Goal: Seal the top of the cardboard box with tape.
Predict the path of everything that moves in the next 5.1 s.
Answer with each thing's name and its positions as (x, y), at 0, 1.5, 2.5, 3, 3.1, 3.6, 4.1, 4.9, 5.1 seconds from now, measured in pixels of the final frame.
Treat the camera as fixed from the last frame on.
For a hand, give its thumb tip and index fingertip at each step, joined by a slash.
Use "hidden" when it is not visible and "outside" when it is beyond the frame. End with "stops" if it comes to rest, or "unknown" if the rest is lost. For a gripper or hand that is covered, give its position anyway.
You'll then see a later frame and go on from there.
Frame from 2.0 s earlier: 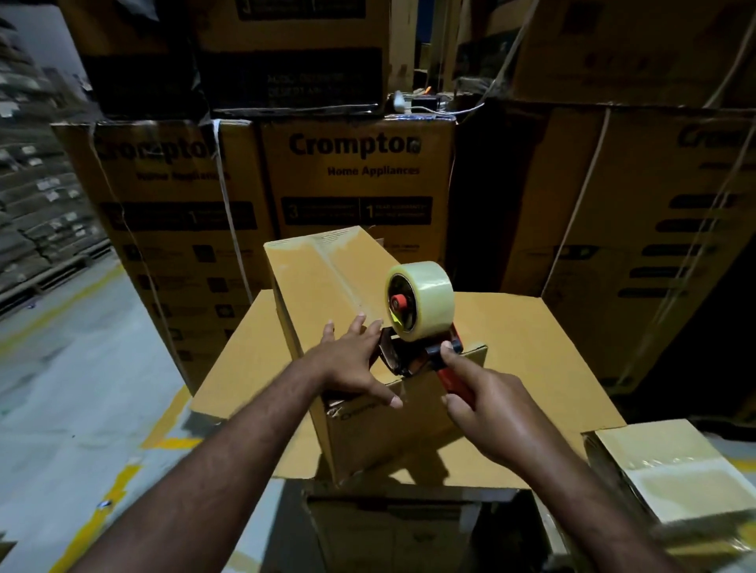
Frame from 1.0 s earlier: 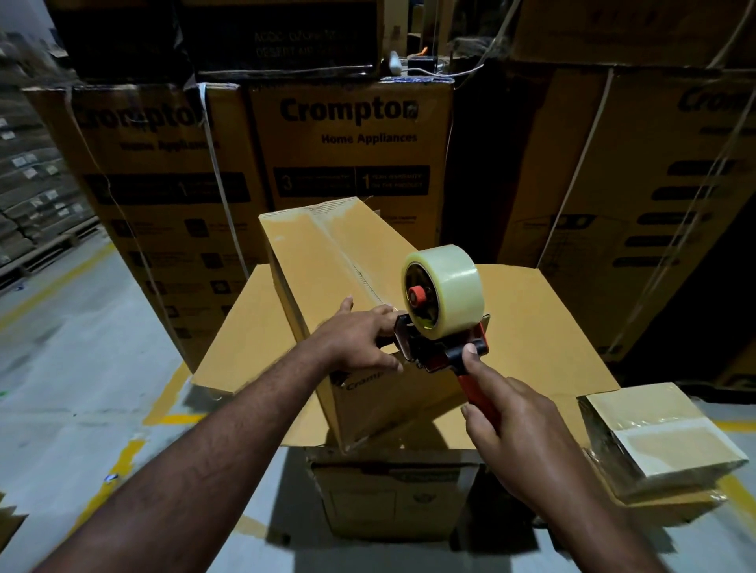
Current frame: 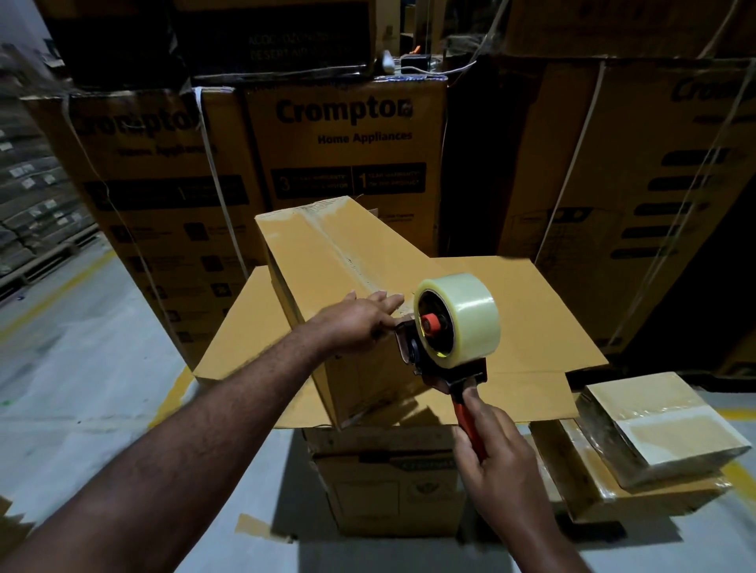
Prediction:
red tape dispenser with clear tape roll: (452, 354) (430, 372) (428, 378) (440, 406) (452, 400) (519, 372) (525, 349) (475, 315) (461, 316)
long brown Crompton cardboard box: (352, 301) (366, 296) (371, 294) (380, 301) (381, 301) (381, 304) (380, 299) (353, 302) (353, 302)
left hand: (382, 332)/(405, 327) (394, 343)/(391, 298) (396, 354)/(390, 306) (399, 367)/(392, 304) (409, 359)/(397, 297) (395, 346)/(404, 300) (410, 339)/(390, 302) (336, 352)/(342, 303) (359, 354)/(345, 308)
right hand: (452, 436)/(464, 380) (426, 446)/(441, 391) (428, 455)/(437, 397) (436, 467)/(447, 420) (450, 460)/(462, 416) (502, 427)/(526, 389) (502, 413)/(534, 368) (462, 381)/(488, 330) (449, 387)/(473, 334)

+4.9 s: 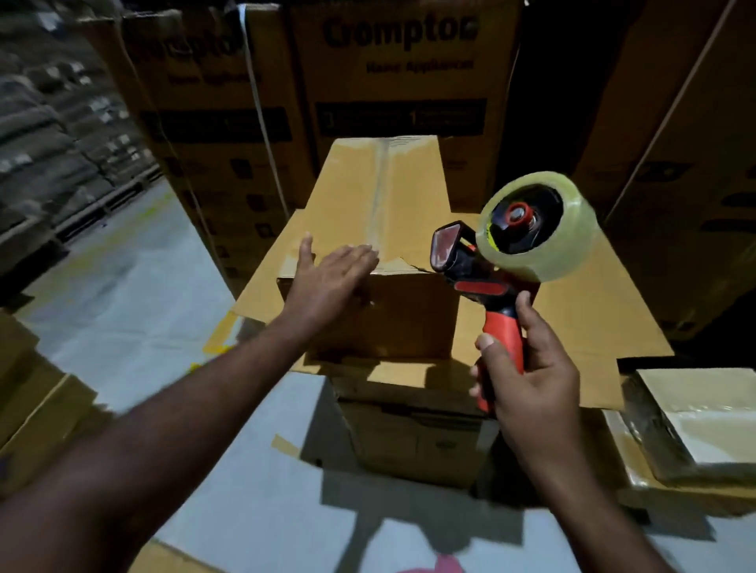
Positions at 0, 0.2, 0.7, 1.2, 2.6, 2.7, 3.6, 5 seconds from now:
red tape dispenser with clear tape roll: (510, 269) (494, 269) (471, 255) (396, 238) (336, 196) (338, 189) (316, 155) (302, 192)
long brown Crompton cardboard box: (378, 246) (379, 246) (371, 249) (350, 241) (441, 252) (440, 250) (440, 243) (440, 243)
left hand: (361, 298)/(370, 248) (382, 302)/(373, 254) (319, 283)/(342, 252) (303, 273)/(243, 241) (257, 217)/(256, 200) (262, 194)/(278, 212) (298, 201)/(306, 203) (288, 189)/(287, 192)
right hand: (485, 342)/(523, 288) (469, 345)/(504, 291) (450, 329)/(484, 275) (390, 308)/(415, 254) (336, 248)/(354, 206) (337, 245)/(356, 201) (343, 235)/(344, 174) (316, 255)/(321, 199)

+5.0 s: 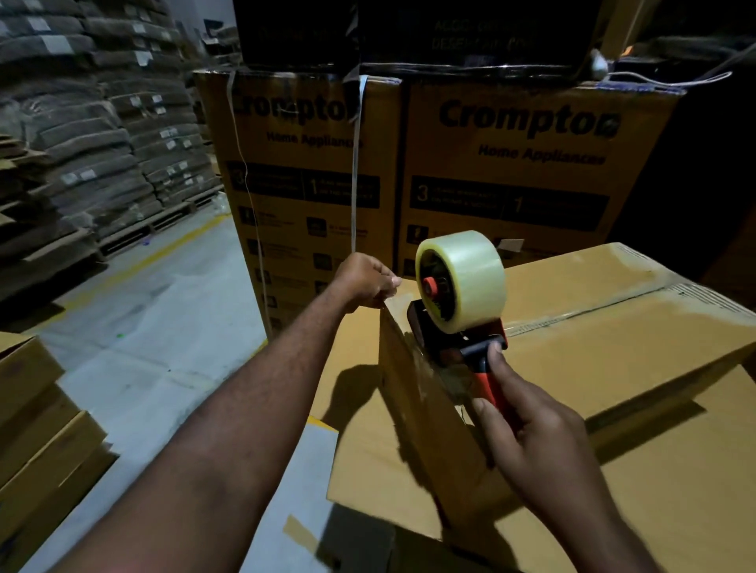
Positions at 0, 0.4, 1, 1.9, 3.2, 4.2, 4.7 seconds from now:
red tape dispenser with clear tape roll: (462, 319) (457, 318) (464, 323) (498, 369) (601, 486) (617, 516) (623, 540)
long brown Crompton cardboard box: (555, 360) (555, 360) (555, 360) (544, 365) (570, 368) (568, 367) (568, 361)
left hand: (397, 280)/(394, 281) (397, 290)/(394, 292) (411, 291)/(400, 310) (419, 301)/(415, 279) (489, 497)/(495, 415) (482, 476)/(497, 457) (476, 473)/(496, 465)
right hand: (473, 407)/(493, 337) (469, 397)/(487, 332) (475, 394)/(496, 329) (539, 462)/(541, 377) outside/(650, 506) outside outside

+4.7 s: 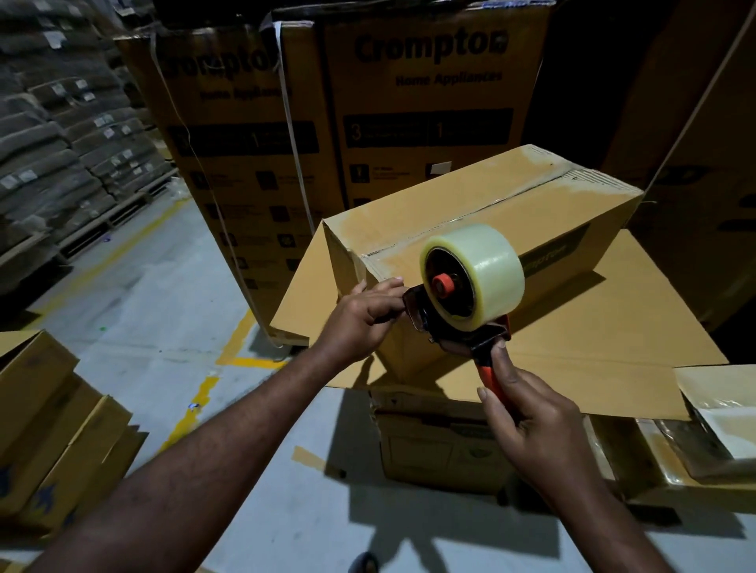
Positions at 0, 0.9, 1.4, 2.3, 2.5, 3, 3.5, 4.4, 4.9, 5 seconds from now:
red tape dispenser with clear tape roll: (469, 307) (462, 341) (463, 349) (456, 343) (450, 339) (443, 331) (448, 354) (542, 331) (539, 318) (534, 316)
left hand: (397, 314)/(409, 305) (397, 306)/(410, 288) (425, 302)/(414, 270) (413, 312)/(405, 264) (409, 309)/(401, 264) (406, 305)/(398, 262) (412, 321)/(405, 262) (433, 289)/(413, 269) (414, 301)/(413, 261) (407, 302)/(414, 262)
right hand: (480, 396)/(494, 337) (475, 431)/(487, 370) (469, 431)/(482, 381) (463, 427)/(475, 371) (452, 419)/(469, 367) (439, 409)/(461, 357) (448, 413)/(464, 376) (532, 401)/(563, 353) (528, 388)/(555, 339) (525, 387)/(554, 337)

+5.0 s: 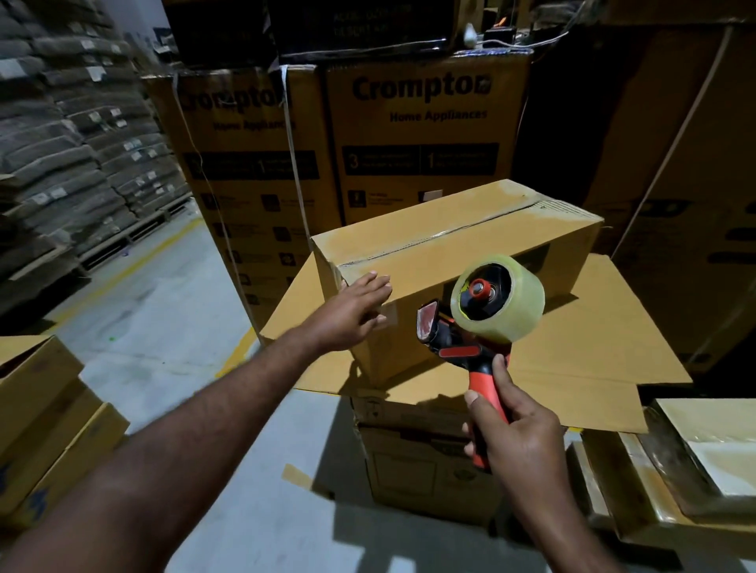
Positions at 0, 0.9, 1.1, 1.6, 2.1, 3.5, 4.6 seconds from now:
red tape dispenser with clear tape roll: (482, 331) (494, 303) (518, 270) (592, 187) (611, 169) (577, 192) (571, 198)
long brown Crompton cardboard box: (455, 269) (449, 280) (431, 274) stops
left hand: (380, 318)/(389, 280) (329, 296)/(338, 282) (446, 234)/(456, 279) (541, 202)/(550, 215) (555, 205)/(560, 203) (529, 187)/(520, 199) (533, 202)/(525, 212)
right hand: (471, 396)/(500, 351) (485, 375)/(513, 325) (501, 341)/(530, 294) (560, 263)/(595, 229) (597, 236)/(629, 190) (571, 258)/(587, 212) (580, 241)/(586, 211)

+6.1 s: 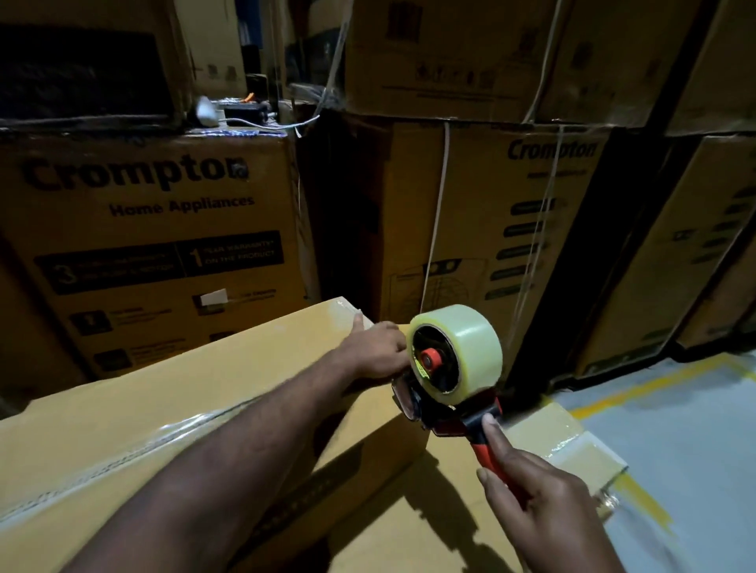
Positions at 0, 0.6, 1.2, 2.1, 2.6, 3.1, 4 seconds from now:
red tape dispenser with clear tape roll: (455, 380) (485, 418) (491, 447) (501, 490) (458, 455) (425, 494) (472, 450)
long brown Crompton cardboard box: (224, 443) (250, 439) (239, 456) (232, 482) (233, 489) (242, 465) (217, 466)
left hand: (416, 347)/(410, 346) (415, 336)/(397, 350) (444, 390)/(429, 369) (449, 385)/(427, 377) (426, 409)/(433, 362) (411, 427)/(430, 369) (388, 423)/(399, 377)
right hand: (476, 482)/(482, 411) (514, 522)/(520, 451) (516, 547)/(522, 491) outside/(537, 518) (479, 549)/(475, 500) outside/(465, 503) (486, 508)/(496, 462)

